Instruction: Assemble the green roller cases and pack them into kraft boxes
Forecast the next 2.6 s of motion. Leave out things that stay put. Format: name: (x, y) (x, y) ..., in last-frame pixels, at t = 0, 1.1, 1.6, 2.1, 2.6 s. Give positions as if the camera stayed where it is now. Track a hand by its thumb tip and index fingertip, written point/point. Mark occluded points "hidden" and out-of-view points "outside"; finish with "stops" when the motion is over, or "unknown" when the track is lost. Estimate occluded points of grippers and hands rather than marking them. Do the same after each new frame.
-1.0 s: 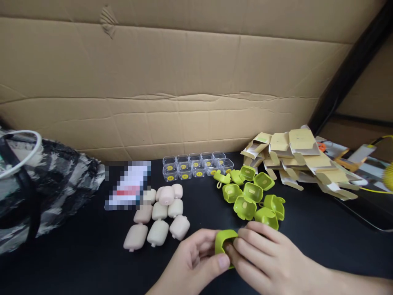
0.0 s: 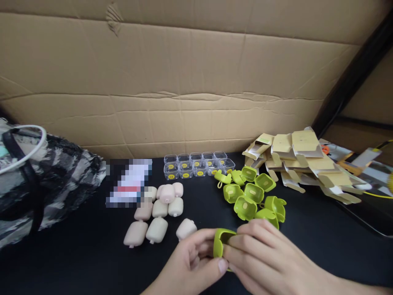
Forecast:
green case shell: (223, 246) (222, 256) (231, 270) (228, 270) (224, 273)
yellow hanging loop: hidden (220, 252) (229, 269) hidden hidden
left hand: (232, 260)/(232, 235) (228, 254)/(229, 237) (233, 281)/(238, 247) (233, 271)/(236, 262) (232, 273)/(229, 265)
right hand: (241, 258)/(223, 256) (224, 235)/(222, 253) (232, 269)/(229, 262) (231, 265)/(229, 260) (219, 256)/(229, 262)

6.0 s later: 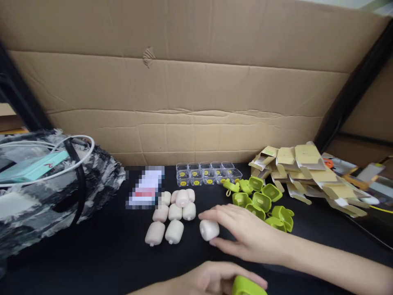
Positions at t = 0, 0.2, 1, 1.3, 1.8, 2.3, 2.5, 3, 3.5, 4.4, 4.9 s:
green case shell: hidden (236, 254) (224, 241) (227, 243) (225, 244) (230, 250) (230, 249) (224, 217) (209, 189) (217, 211) (216, 213)
yellow hanging loop: hidden (231, 251) hidden hidden hidden hidden hidden hidden hidden (219, 219) (219, 219)
pale pink roller: (209, 229) (237, 208) (236, 239) (237, 235) (237, 245) (239, 243) (241, 245) (233, 216) (213, 192) hidden hidden
green case shell with loop: (276, 225) (276, 225) (276, 225) (276, 225) (276, 225) (276, 225) (276, 225) (276, 225) (276, 225) (251, 240) (236, 255)
right hand: (215, 242)/(204, 226) (241, 220)/(232, 198) (236, 264)/(225, 233) (232, 255)/(228, 236) (233, 261)/(231, 252) (234, 266)/(232, 249) (232, 269)/(231, 248) (234, 229)/(229, 211) (215, 200)/(210, 189) (258, 223)/(254, 224) (228, 226)/(210, 202)

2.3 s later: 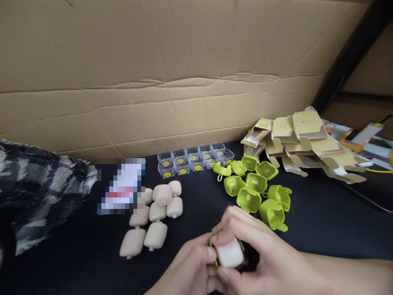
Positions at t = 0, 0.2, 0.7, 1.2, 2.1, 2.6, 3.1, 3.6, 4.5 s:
green case shell: (220, 255) (219, 255) (209, 220) (192, 182) (202, 209) (202, 210) (200, 187) stops
yellow hanging loop: hidden hidden hidden hidden (206, 218) (205, 217) (201, 192) stops
pale pink roller: (230, 253) (231, 258) (220, 218) (198, 183) hidden hidden hidden hidden hidden
green case shell with loop: (272, 214) (272, 214) (272, 214) (272, 214) (244, 237) (228, 258) (231, 250) (234, 264) (211, 258)
pale pink roller: (163, 194) (163, 194) (163, 194) (163, 194) (163, 194) (163, 194) (163, 194) (165, 196) (222, 250)
left hand: (224, 250)/(232, 247) (224, 250)/(238, 250) (207, 241)/(223, 229) (222, 256)/(227, 239) (224, 259)/(229, 233) (224, 269)/(232, 241) (217, 252)/(228, 228) (224, 285)/(234, 251) (205, 250)/(221, 248)
right hand: (226, 269)/(221, 255) (224, 277)/(220, 256) (223, 228)/(215, 210) (202, 192)/(194, 180) (252, 216)/(247, 218) (218, 222)/(194, 198) (208, 194)/(192, 179) (167, 202)/(153, 204) (229, 275)/(208, 253)

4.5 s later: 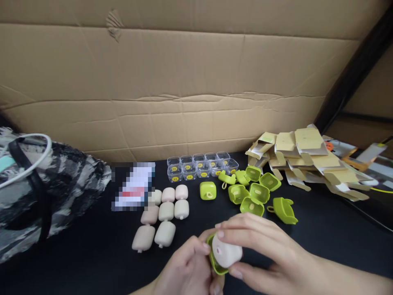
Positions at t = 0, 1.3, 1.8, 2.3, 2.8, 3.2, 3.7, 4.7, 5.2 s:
green case shell with loop: (216, 257) (225, 272) (227, 264) (227, 273) (220, 257) (219, 256) (220, 265) (217, 268) (228, 272)
pale pink roller: (227, 249) (225, 253) (227, 254) (232, 273) (233, 256) (231, 258) (234, 275) (234, 274) (225, 263)
left hand: (211, 248)/(225, 248) (219, 261)/(230, 242) (224, 264)/(226, 246) (234, 274)/(223, 254) (240, 281)/(229, 251) (240, 281)/(227, 256) (236, 282)/(227, 251) (222, 269)/(226, 249) (214, 263)/(224, 260)
right hand: (233, 269)/(216, 245) (226, 276)/(216, 246) (226, 270)/(220, 259) (229, 280)/(224, 277) (223, 282)/(230, 287) (221, 286)/outside (233, 280)/(226, 283) outside/(217, 270) (220, 282)/(213, 268)

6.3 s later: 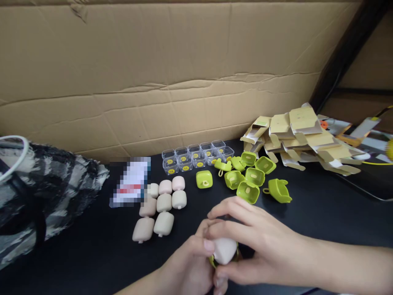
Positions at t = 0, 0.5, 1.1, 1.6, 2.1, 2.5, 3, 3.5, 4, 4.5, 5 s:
green case shell with loop: (222, 259) (221, 244) (213, 244) (211, 242) (219, 250) (221, 250) (221, 249) (214, 254) (216, 252) (216, 248) (225, 209)
pale pink roller: (225, 249) (236, 206) (222, 240) (223, 241) (223, 245) (223, 246) (223, 246) (209, 248) (215, 255) (217, 249) (220, 205)
left hand: (216, 241)/(227, 238) (220, 245)/(234, 229) (211, 236)/(227, 231) (214, 241)/(224, 225) (214, 239)/(223, 237) (212, 242)/(217, 242) (211, 247)/(221, 244) (210, 219)/(224, 229) (235, 245)/(228, 242) (237, 242)/(230, 239) (209, 227)/(219, 221)
right hand: (219, 271)/(206, 241) (244, 210)/(224, 199) (222, 265)/(211, 235) (222, 262)/(211, 242) (223, 262)/(208, 253) (225, 261)/(212, 254) (219, 265)/(211, 257) (227, 258)/(212, 229) (243, 255)/(230, 258) (242, 255)/(234, 256) (229, 221)/(216, 195)

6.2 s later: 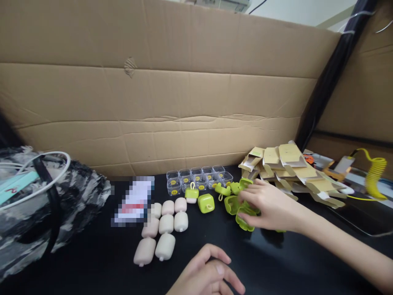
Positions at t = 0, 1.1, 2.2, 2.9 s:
green case shell with loop: (247, 218) (224, 288) (214, 271) (216, 278)
off-white roller: (181, 221) (196, 221) (220, 266) (231, 280)
left hand: (228, 261)/(226, 263) (230, 279)/(237, 276) (212, 255)/(220, 253) (218, 269)/(226, 265)
right hand: (242, 209)/(245, 211) (199, 229)/(194, 225) (221, 277)/(199, 257) (224, 285)/(220, 280)

